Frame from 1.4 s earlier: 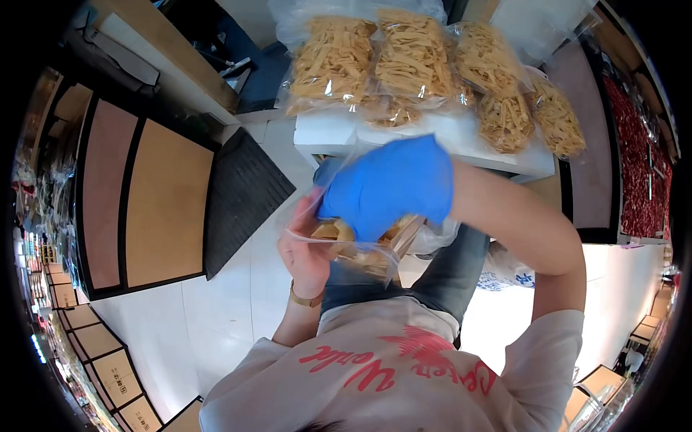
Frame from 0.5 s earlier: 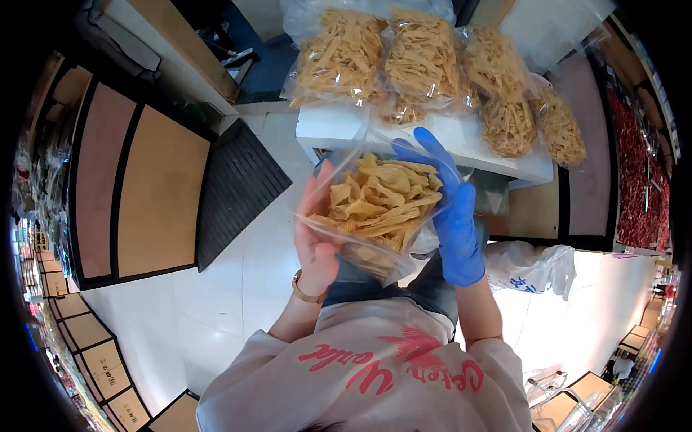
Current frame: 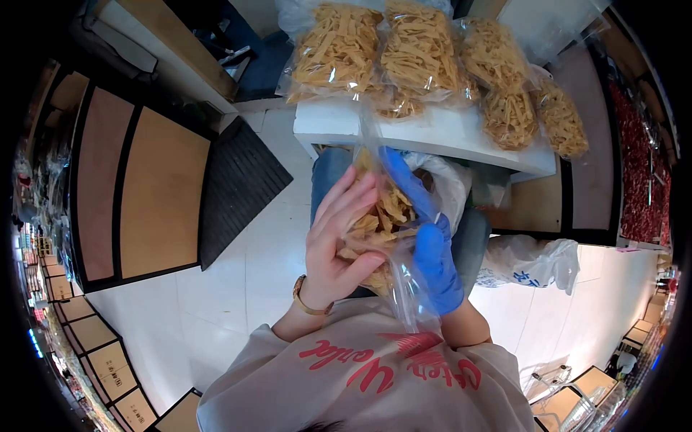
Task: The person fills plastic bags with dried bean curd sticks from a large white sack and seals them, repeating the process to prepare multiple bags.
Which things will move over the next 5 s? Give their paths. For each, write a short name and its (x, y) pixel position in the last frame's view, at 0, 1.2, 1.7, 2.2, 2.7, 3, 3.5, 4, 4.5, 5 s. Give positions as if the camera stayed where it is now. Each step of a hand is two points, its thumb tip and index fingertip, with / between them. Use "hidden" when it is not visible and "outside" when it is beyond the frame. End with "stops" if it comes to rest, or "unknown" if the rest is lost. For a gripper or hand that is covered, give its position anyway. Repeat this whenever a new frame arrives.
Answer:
clear zip bag of bean curd sticks: (381, 221) (360, 210) (357, 226) (348, 219) (316, 208) (329, 217) (358, 186) (369, 197) (356, 213) (383, 216)
handful of dried bean curd sticks: hidden hidden hidden hidden hidden hidden hidden (428, 186) (501, 170) (523, 124)
left hand: (384, 265)/(366, 188) (318, 175)/(330, 169) (337, 238)/(347, 170) (336, 202)/(340, 173) (276, 180)/(280, 175) (287, 181)/(291, 173) (311, 169)/(313, 160) (333, 182)/(327, 169) (326, 223)/(316, 172) (349, 223)/(346, 172)
right hand: (427, 223)/(391, 161) (417, 212)/(404, 160) (354, 208)/(331, 176) (369, 222)/(355, 203) (454, 146)/(447, 142) (414, 205)/(414, 186) (399, 204)/(398, 192) (425, 189)/(427, 178) (495, 167)/(504, 149) (503, 122)/(527, 86)

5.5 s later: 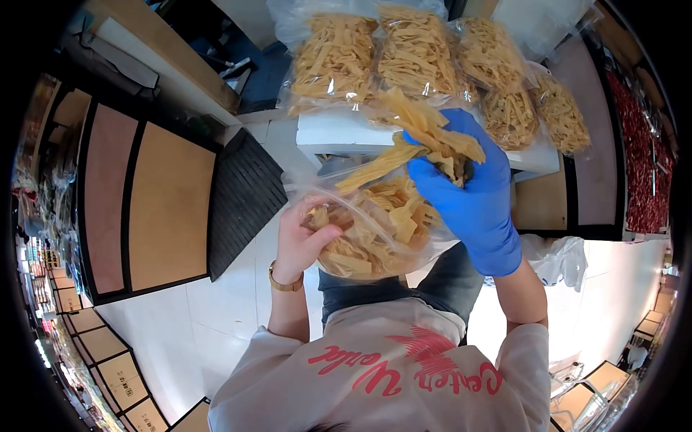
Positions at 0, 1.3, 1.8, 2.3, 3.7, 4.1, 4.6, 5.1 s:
clear zip bag of bean curd sticks: (373, 225) (368, 238) (366, 246) (367, 244) (313, 252) (340, 228) (356, 226) (358, 221)
handful of dried bean curd sticks: (422, 138) (367, 209) (359, 253) hidden hidden hidden hidden hidden
small bunch of curled bean curd sticks: hidden hidden hidden hidden hidden hidden (459, 196) (514, 169)
left hand: (341, 228)/(337, 197) (352, 229)/(345, 177) (316, 260)/(310, 245) (324, 276)/(317, 220) (228, 219)/(230, 209) (287, 217)/(274, 196) (285, 201)/(283, 197) (303, 217)/(304, 179)
right hand: (416, 164)/(415, 125) (364, 232)/(352, 205) (374, 274)/(340, 226) (370, 256)/(353, 221) (411, 215)/(414, 204) (423, 200)/(420, 196) (457, 203)/(454, 190) (532, 158)/(488, 138)

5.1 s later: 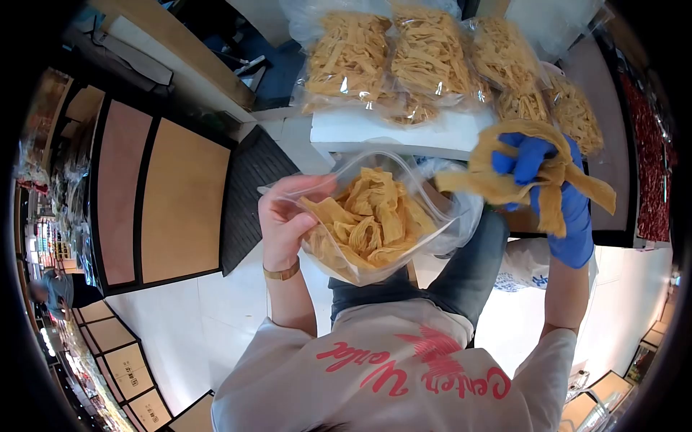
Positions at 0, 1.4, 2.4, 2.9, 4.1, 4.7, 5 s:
clear zip bag of bean curd sticks: (368, 219) (374, 233) (348, 221) (341, 236) (363, 245) (371, 241) (370, 246)
left hand: (314, 214)/(315, 176) (328, 207)/(343, 172) (286, 191)/(306, 186) (259, 245)/(270, 140) (348, 238)/(348, 207) (353, 224)/(356, 220) (352, 227)/(357, 220)
right hand: (542, 159)/(499, 138) (365, 217)/(366, 199) (401, 190)/(387, 173) (408, 188)/(393, 190) (418, 206)/(422, 200) (406, 226)/(405, 211) (395, 230)/(392, 216)

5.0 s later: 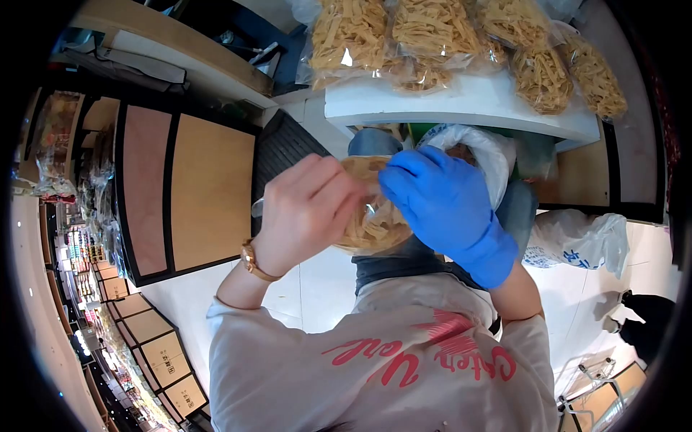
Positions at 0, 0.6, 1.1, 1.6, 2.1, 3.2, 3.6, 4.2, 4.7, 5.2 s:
clear zip bag of bean curd sticks: (370, 211) (363, 211) (350, 218) (351, 219) (350, 224) (352, 218) (348, 219) (339, 225) (327, 239) (333, 230)
left hand: (350, 193)/(352, 183) (343, 188)/(339, 185) (321, 195)/(309, 191) (278, 198)/(274, 195) (309, 195)/(301, 192) (309, 200)/(301, 188) (318, 192)/(319, 174) (344, 195)/(338, 187) (316, 208)/(311, 195) (304, 204)/(296, 196)
right hand: (397, 194)/(392, 179) (383, 190)/(378, 178) (365, 192)/(368, 182) (376, 187)/(379, 180) (363, 192)/(368, 185) (407, 181)/(411, 171) (421, 183)/(415, 172) (373, 186)/(381, 185) (346, 197)/(354, 197) (357, 192)/(354, 188)

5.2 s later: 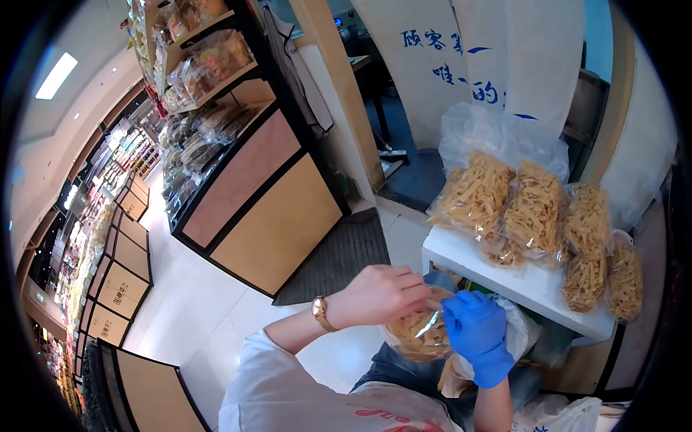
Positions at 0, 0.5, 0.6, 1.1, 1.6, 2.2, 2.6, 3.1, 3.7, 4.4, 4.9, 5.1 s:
clear zip bag of bean curd sticks: (422, 325) (426, 328) (429, 328) (426, 336) (431, 331) (428, 329) (429, 326) (420, 327) (418, 325) (406, 329) (416, 323) (420, 318)
left hand: (418, 301)/(418, 294) (415, 301)/(411, 296) (411, 293)/(404, 289) (428, 314)/(421, 309) (423, 310)/(416, 305) (411, 299)/(409, 294) (413, 292)/(412, 287) (412, 299)/(406, 294) (420, 305)/(413, 300) (443, 320)/(438, 313) (410, 295)/(411, 289) (402, 279)/(405, 272)
right hand: (446, 312)/(447, 308) (451, 310)/(453, 308) (464, 308)/(467, 305) (435, 316)/(439, 308) (454, 311)/(455, 304) (455, 309)/(457, 302) (459, 309)/(461, 303) (458, 318)/(463, 314) (471, 325)/(473, 318) (452, 320)/(455, 313) (469, 328)/(473, 320) (479, 333)/(484, 328)

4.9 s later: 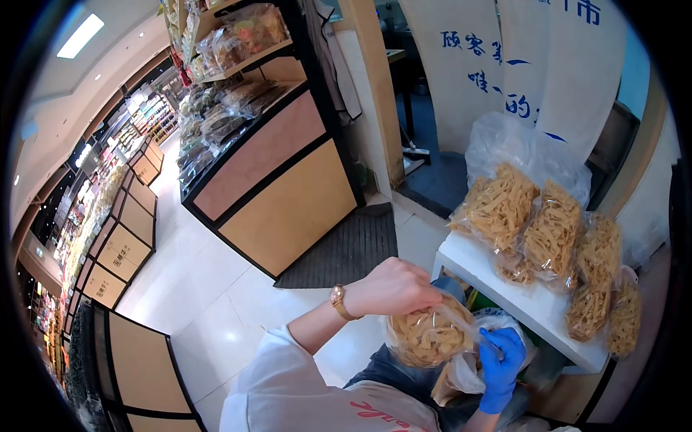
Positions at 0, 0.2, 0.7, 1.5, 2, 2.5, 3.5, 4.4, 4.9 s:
clear zip bag of bean curd sticks: (430, 330) (434, 325) (441, 330) (457, 345) (458, 355) (458, 347) (465, 318) (534, 254) (588, 261)
left hand: (429, 301)/(431, 294) (423, 283)/(427, 277) (409, 323)/(441, 293) (439, 318)/(438, 313) (452, 333)/(453, 323) (442, 320)/(441, 316) (428, 296)/(428, 304) (506, 268)/(496, 233) (566, 269)/(562, 236)
right hand: (480, 341)/(485, 334) (488, 347)/(494, 344) (431, 365)/(446, 335) (500, 373)/(541, 335) (492, 350)/(498, 336) (505, 355)/(511, 345) (477, 343)/(502, 325) (552, 343)/(554, 320) (582, 326)/(580, 307)

